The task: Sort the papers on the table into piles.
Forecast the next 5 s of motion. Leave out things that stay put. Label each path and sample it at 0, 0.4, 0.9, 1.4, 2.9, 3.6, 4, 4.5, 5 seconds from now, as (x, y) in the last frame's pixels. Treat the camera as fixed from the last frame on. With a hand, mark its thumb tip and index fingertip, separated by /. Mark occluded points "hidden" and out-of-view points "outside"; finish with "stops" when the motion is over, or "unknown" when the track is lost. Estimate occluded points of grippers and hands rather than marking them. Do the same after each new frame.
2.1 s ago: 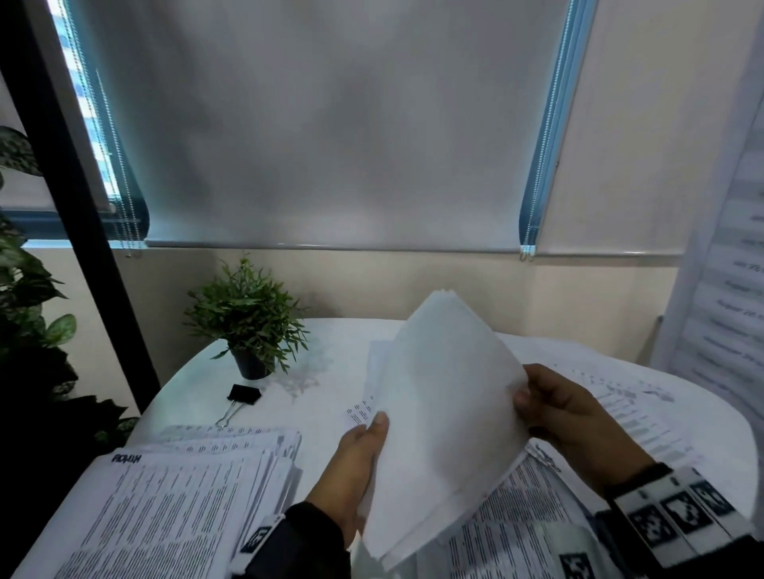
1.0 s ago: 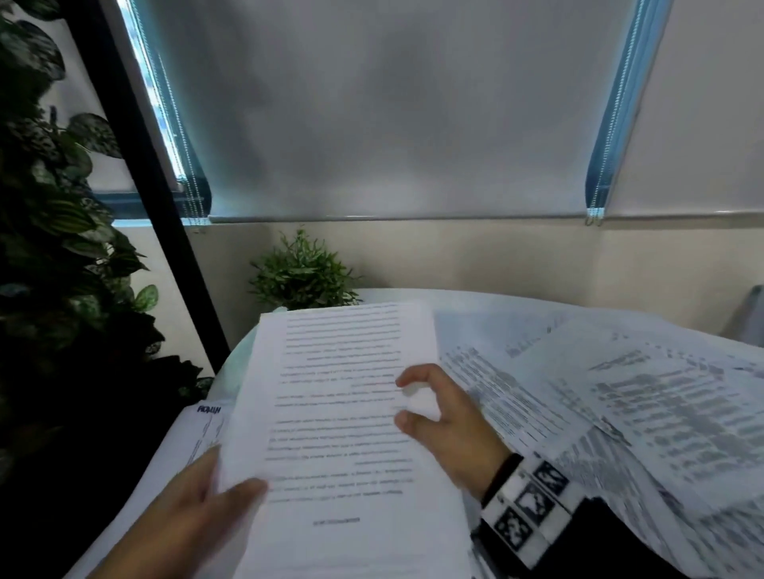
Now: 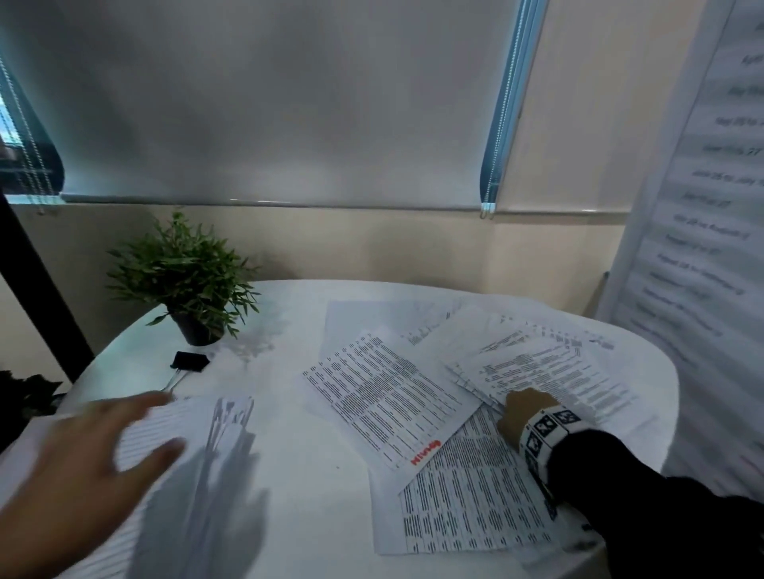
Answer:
printed sheets with black handwritten label: (529, 355) (512, 331) (329, 412) (368, 392) (118, 503) stops
printed sheet with red ADMIN label: (388, 404) (388, 404) (388, 404) hidden (384, 388) (440, 450) (410, 468) (408, 476) (404, 538)
printed table sheet: hidden hidden (545, 361) (545, 361) (545, 361) (545, 361) (543, 358) (544, 357) (439, 411)

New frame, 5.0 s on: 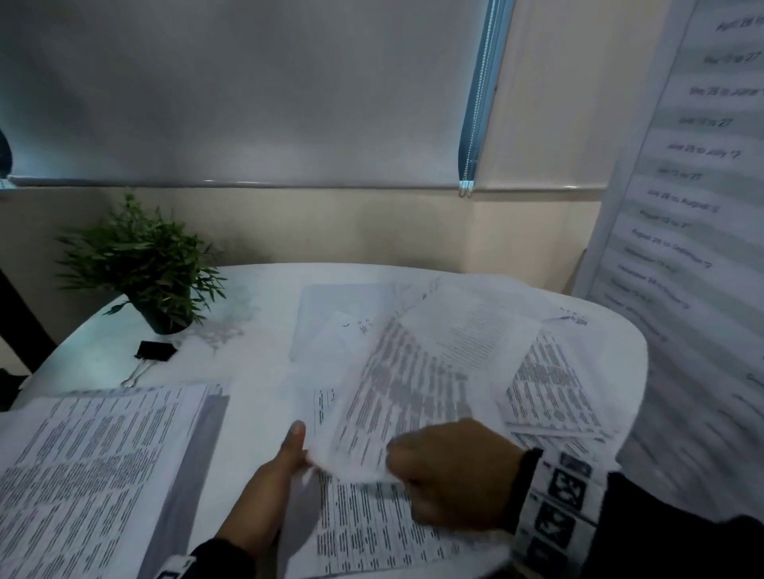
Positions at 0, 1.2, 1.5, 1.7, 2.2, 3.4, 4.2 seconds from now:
printed sheet with red ADMIN label: (370, 519) (340, 531) (337, 355) (336, 254) hidden hidden hidden
table of contents sheet: (472, 325) (349, 434) (347, 444) (352, 379) (298, 368) (120, 446) (120, 446)
printed table sheet: (491, 444) (491, 444) (491, 444) (491, 444) (491, 444) hidden (379, 432)
left hand: (309, 417)/(343, 442) (295, 420)/(330, 444) (289, 456)/(264, 390) (281, 413)/(290, 378) (214, 410)/(212, 391) unknown
right hand: (411, 495)/(412, 484) (420, 506)/(413, 520) (382, 448)/(402, 380) (404, 377)/(425, 340) (443, 412)/(432, 378) unknown

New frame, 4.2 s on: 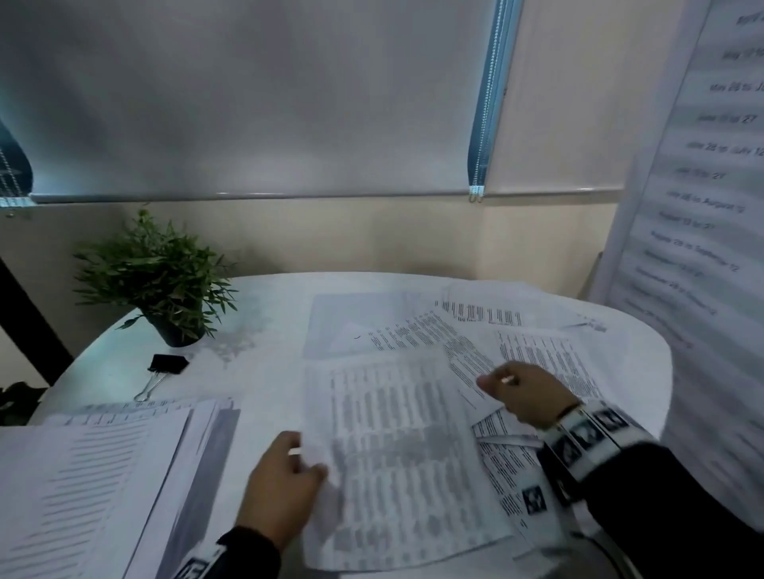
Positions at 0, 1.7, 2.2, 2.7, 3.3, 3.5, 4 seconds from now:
printed table sheet: (436, 344) (355, 460) (360, 379) (345, 379) (348, 381) (356, 377) (355, 378)
printed table sheet: (549, 358) (511, 267) (350, 484) stops
printed table sheet: hidden (512, 376) (514, 384) (544, 387) (542, 392) (534, 390) (521, 398)
left hand: (321, 472)/(319, 456) (287, 481)/(306, 477) (303, 509)/(267, 476) (290, 495)/(308, 477) (291, 498)/(309, 498) (290, 496)/(307, 489) (293, 495)/(309, 479)
right hand: (472, 379)/(486, 385) (543, 291)/(560, 280) (510, 368)/(556, 355) (609, 386)/(629, 379) (548, 392)/(613, 368) (539, 399)/(616, 358) (529, 404)/(585, 359)

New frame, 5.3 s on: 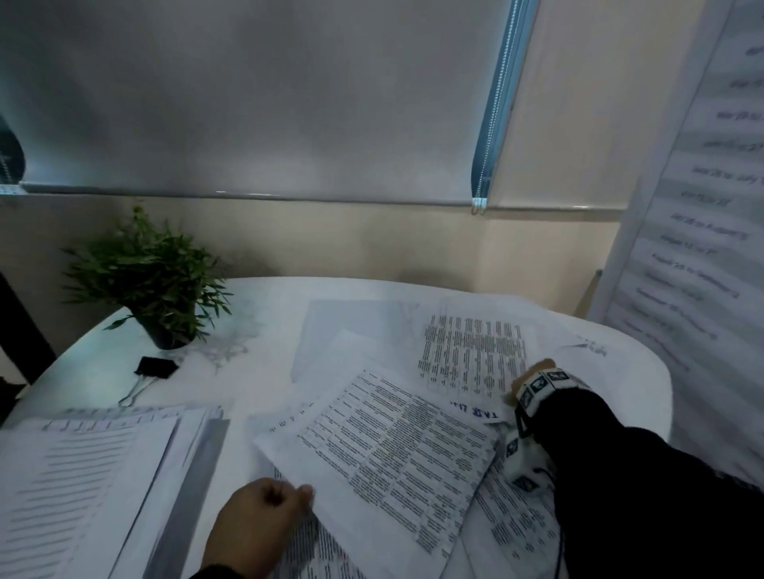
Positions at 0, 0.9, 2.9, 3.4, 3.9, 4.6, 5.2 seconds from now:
sheet with blue TASK LIST label: hidden (333, 476) hidden hidden (62, 511) stops
printed table sheet with blank back: hidden hidden hidden (349, 413) (349, 413) (391, 405) (456, 401)
printed table sheet: (513, 519) (513, 519) hidden hidden hidden (526, 453) (520, 488)
left hand: (317, 481)/(305, 516) (316, 445)/(299, 487) unknown

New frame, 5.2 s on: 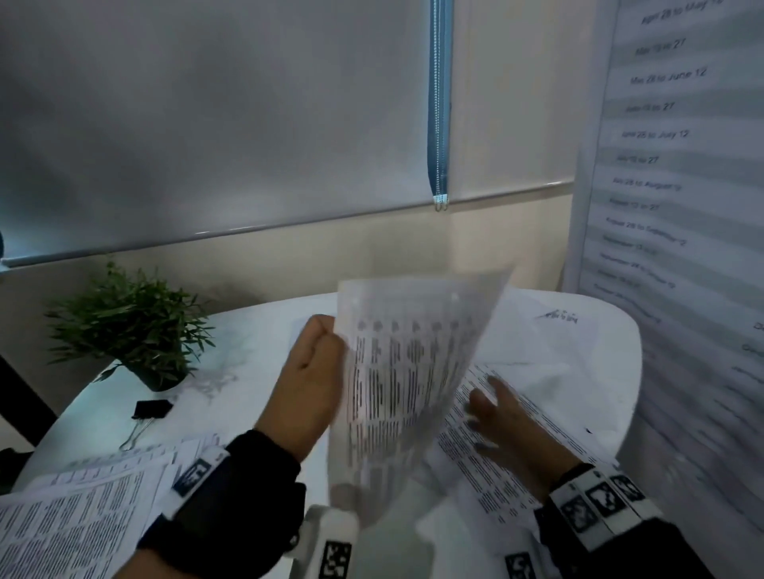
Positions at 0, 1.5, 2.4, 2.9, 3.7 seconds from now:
printed table sheet: (489, 454) (320, 549) outside (219, 518) hidden
printed table sheet: hidden hidden (308, 492) (343, 540) (321, 544)
printed table sheet: hidden (441, 411) (441, 411) (424, 420) (406, 417)
left hand: (338, 331)/(348, 354) (264, 555)/(268, 516) (244, 502)/(280, 524) (297, 555)/(275, 537) (250, 559)/(275, 531)
right hand: (455, 393)/(467, 377) (329, 468)/(343, 459) outside/(276, 540) (450, 424)/(484, 364) (463, 394)/(468, 393)

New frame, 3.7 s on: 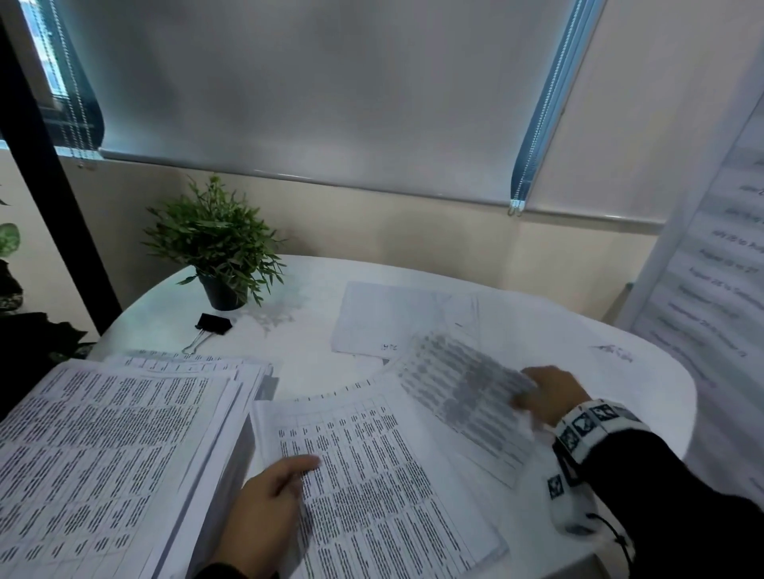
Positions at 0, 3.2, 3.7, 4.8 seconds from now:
printed table sheet: (466, 400) (100, 419) stops

